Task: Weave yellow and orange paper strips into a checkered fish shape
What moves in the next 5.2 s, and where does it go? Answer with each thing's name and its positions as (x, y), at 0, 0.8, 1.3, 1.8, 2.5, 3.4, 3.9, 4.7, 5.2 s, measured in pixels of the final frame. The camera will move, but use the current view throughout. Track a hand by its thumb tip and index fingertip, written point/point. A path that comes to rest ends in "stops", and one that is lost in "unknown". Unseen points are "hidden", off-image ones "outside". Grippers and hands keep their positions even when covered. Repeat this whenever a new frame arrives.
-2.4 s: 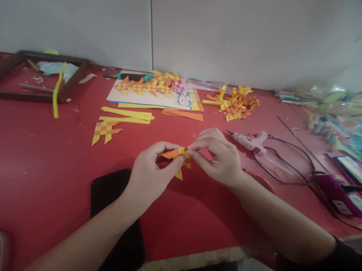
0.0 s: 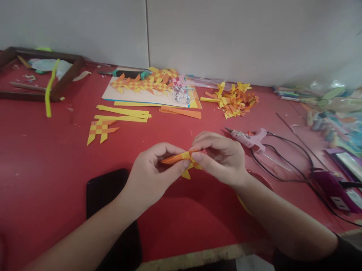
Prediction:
woven yellow and orange paper fish: (186, 160) (188, 156) (192, 163) (193, 164) (192, 162) (101, 129) (85, 134) stops
scissors with yellow and red handles: (244, 197) (244, 197) (244, 197) (244, 197) (244, 197) (238, 175) (260, 178) stops
bunch of yellow paper strips: (123, 114) (123, 114) (123, 114) (123, 114) (123, 114) (123, 114) (123, 114) (130, 120) (164, 158)
left hand: (191, 160)/(187, 159) (188, 158)/(177, 151) (183, 149)/(178, 145) (184, 149)/(179, 146) (182, 147)/(176, 144) (95, 124)/(87, 117) (122, 138)/(126, 130) (134, 146)/(127, 132) (153, 145)/(151, 139)
right hand: (192, 154)/(191, 155) (190, 151)/(192, 156) (192, 155)/(198, 161) (192, 154)/(196, 160) (192, 155)/(196, 160) (233, 174)/(227, 167) (219, 145)/(215, 144) (141, 127)/(140, 118) (190, 151)/(179, 155)

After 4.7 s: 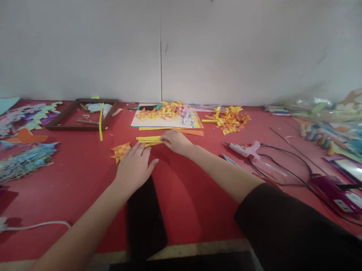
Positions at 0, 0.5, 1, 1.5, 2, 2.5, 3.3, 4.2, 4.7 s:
bunch of yellow paper strips: (150, 140) (178, 167) (182, 178) (186, 161) (185, 161) (185, 153) (146, 133) stops
yellow paper strip: hidden hidden hidden (189, 160) (187, 148) (206, 134) (191, 156) (191, 171) (195, 162)
yellow paper strip: hidden hidden hidden hidden (192, 154) (204, 137) (187, 162) (188, 177) (185, 171)
yellow paper strip: hidden hidden hidden hidden (193, 155) (203, 140) (187, 165) (192, 178) (190, 177)
left hand: (155, 159)/(149, 148) (168, 158)/(167, 153) (188, 176)/(181, 169) (185, 166)/(181, 170) (178, 155)/(179, 152) (177, 165)/(189, 161) (179, 147)/(182, 141) (194, 177)/(197, 174) (199, 176)/(198, 160)
right hand: (158, 144)/(157, 138) (198, 161)/(189, 164) (194, 168)/(194, 172) (198, 157)/(199, 156) (204, 150)/(204, 148) (220, 142)/(220, 141) (200, 156)/(200, 156) (192, 157)/(194, 161) (196, 154)/(195, 154)

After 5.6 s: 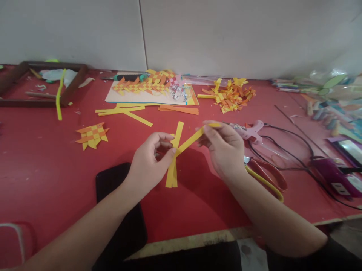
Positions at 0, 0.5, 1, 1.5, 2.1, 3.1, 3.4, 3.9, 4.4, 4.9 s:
yellow paper strip: (193, 139) (192, 141) (183, 147) (177, 150) (179, 147) (181, 144) (181, 143) (181, 142) (181, 143) (189, 135)
left hand: (176, 148)/(172, 141) (184, 144)/(181, 142) (181, 152)/(185, 148) (185, 153)/(186, 142) (180, 148)/(173, 137) (173, 140)/(168, 133) (172, 140)/(167, 132) (171, 139)/(162, 138) (174, 141)/(164, 139) (173, 147)/(167, 141)
right hand: (205, 127)/(205, 125) (202, 129)/(208, 130) (184, 154)/(186, 158) (193, 152)/(181, 143) (185, 150)/(193, 149) (188, 146)/(191, 149) (191, 144)/(193, 148) (191, 141)/(195, 147) (192, 141)/(196, 145) (199, 135)/(202, 141)

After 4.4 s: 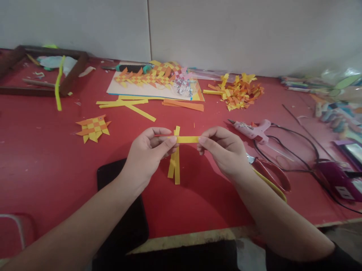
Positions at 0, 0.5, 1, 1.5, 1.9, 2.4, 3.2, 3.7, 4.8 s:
yellow paper strip: (188, 139) (194, 132) stops
yellow paper strip: (174, 156) (174, 156) (177, 153) (183, 148) (193, 145) (190, 142) (186, 143) (183, 143) (186, 137)
left hand: (179, 137)/(168, 134) (177, 143)/(171, 137) (177, 161)/(172, 153) (183, 159)/(177, 137) (189, 148)/(182, 142) (190, 147)/(179, 141) (187, 145)/(178, 132) (188, 144)/(181, 137) (179, 138)/(170, 126)
right hand: (198, 138)/(202, 143) (204, 132)/(206, 138) (183, 149)/(181, 139) (183, 147)/(180, 145) (199, 137)/(194, 139) (193, 143)/(192, 131) (198, 147)/(185, 131) (194, 142)/(195, 140) (196, 141)/(198, 135)

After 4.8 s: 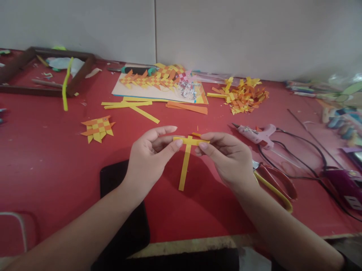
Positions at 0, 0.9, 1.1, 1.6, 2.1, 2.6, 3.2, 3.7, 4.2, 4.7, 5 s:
yellow paper strip: (191, 141) (189, 140) (191, 142) (195, 135) (200, 131) stops
yellow paper strip: (186, 163) (186, 163) (186, 163) (186, 163) (187, 153) (181, 154) (185, 149) (188, 142) (188, 141) (185, 144) (187, 138)
left hand: (183, 141)/(175, 129) (179, 137)/(174, 132) (181, 140)/(175, 134) (175, 132)/(170, 127) (190, 173)/(201, 159) (188, 151)/(183, 132) (188, 147)/(177, 138) (181, 137)/(172, 135) (178, 135)/(168, 132) (176, 136)/(170, 126) (171, 132)/(165, 127)
right hand: (200, 144)/(202, 138) (200, 144)/(207, 137) (204, 143)/(210, 137) (211, 133)/(216, 131) (216, 136)/(208, 135) (192, 155)/(192, 136) (195, 152)/(195, 144) (198, 145)/(201, 140) (199, 144)/(202, 140) (197, 148)/(197, 142) (201, 143)/(199, 140)

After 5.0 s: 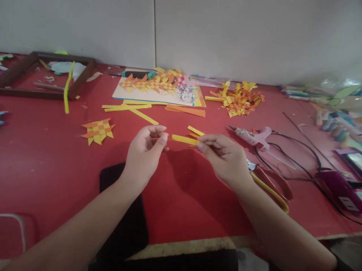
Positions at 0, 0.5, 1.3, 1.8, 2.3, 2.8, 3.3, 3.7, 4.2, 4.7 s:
pair of orange paper strips: (186, 111) (186, 111) (183, 108) (185, 103) (187, 101) (174, 144) (172, 143) (171, 144) (172, 158) (174, 160)
orange paper strip: hidden hidden hidden (180, 99) (180, 99) (180, 99) (180, 99) (180, 99) (179, 109) (183, 107)
left hand: (170, 134)/(164, 129) (169, 135)/(165, 134) (167, 136)/(165, 135) (167, 136)/(166, 136) (169, 136)/(166, 135) (177, 137)/(168, 140) (175, 137)/(169, 132) (173, 134)/(165, 126) (178, 143)/(165, 131) (176, 148)/(161, 126)
right hand: (199, 145)/(197, 141) (213, 122)/(209, 123) (188, 110)/(182, 108) (188, 108)/(182, 105) (190, 106)/(187, 103) (171, 146)/(176, 131) (172, 144)/(178, 134) (173, 143)/(178, 139) (179, 114)/(178, 107) (183, 110)/(179, 101)

